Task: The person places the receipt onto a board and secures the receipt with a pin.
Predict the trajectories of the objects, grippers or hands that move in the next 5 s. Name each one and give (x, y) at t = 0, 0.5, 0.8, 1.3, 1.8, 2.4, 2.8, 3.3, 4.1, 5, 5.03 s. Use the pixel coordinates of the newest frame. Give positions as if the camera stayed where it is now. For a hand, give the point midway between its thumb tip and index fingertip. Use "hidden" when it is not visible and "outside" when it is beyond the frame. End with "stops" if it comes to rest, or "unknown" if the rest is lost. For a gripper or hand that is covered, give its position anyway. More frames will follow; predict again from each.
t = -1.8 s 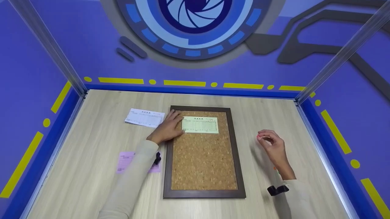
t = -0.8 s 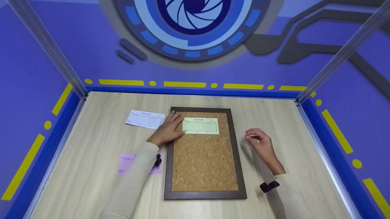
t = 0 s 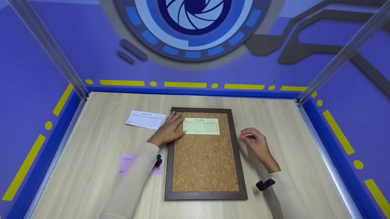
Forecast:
pink push pin: (242, 136) (238, 136) (235, 136) (230, 136) (226, 135) (220, 134) (216, 132) (215, 130) (212, 129) (208, 128) (208, 129)
right hand: (243, 138) (239, 137) (237, 138) (231, 138) (227, 137) (220, 136) (218, 134) (216, 131) (214, 131) (209, 130) (209, 130)

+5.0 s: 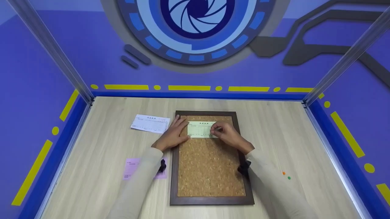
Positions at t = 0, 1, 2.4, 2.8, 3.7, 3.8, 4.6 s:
pink push pin: (213, 132) (207, 128) (206, 124) stops
right hand: (213, 134) (208, 130) (207, 125) (207, 124) (207, 125) (207, 125) (211, 123)

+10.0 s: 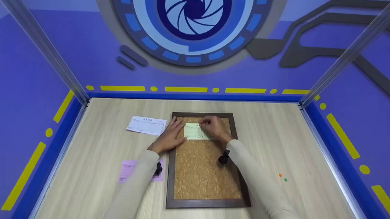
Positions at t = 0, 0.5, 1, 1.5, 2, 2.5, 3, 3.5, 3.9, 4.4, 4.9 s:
right hand: (202, 127) (203, 127) (203, 127) (205, 126) (213, 131) (222, 136) (232, 140) (237, 146) stops

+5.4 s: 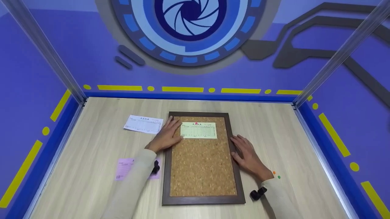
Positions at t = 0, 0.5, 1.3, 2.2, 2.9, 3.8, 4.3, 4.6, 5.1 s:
left hand: (185, 131) (184, 131) (167, 126) (143, 123) (135, 121) (133, 126) stops

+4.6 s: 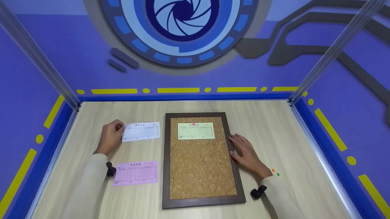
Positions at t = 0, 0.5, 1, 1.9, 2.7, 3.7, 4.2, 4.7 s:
white paper receipt: (141, 131) (141, 132) (141, 131) (141, 130) (143, 130) (146, 133) (148, 134) (151, 136)
left hand: (127, 129) (126, 130) (125, 129) (125, 127) (127, 127) (131, 129) (133, 131) (136, 133)

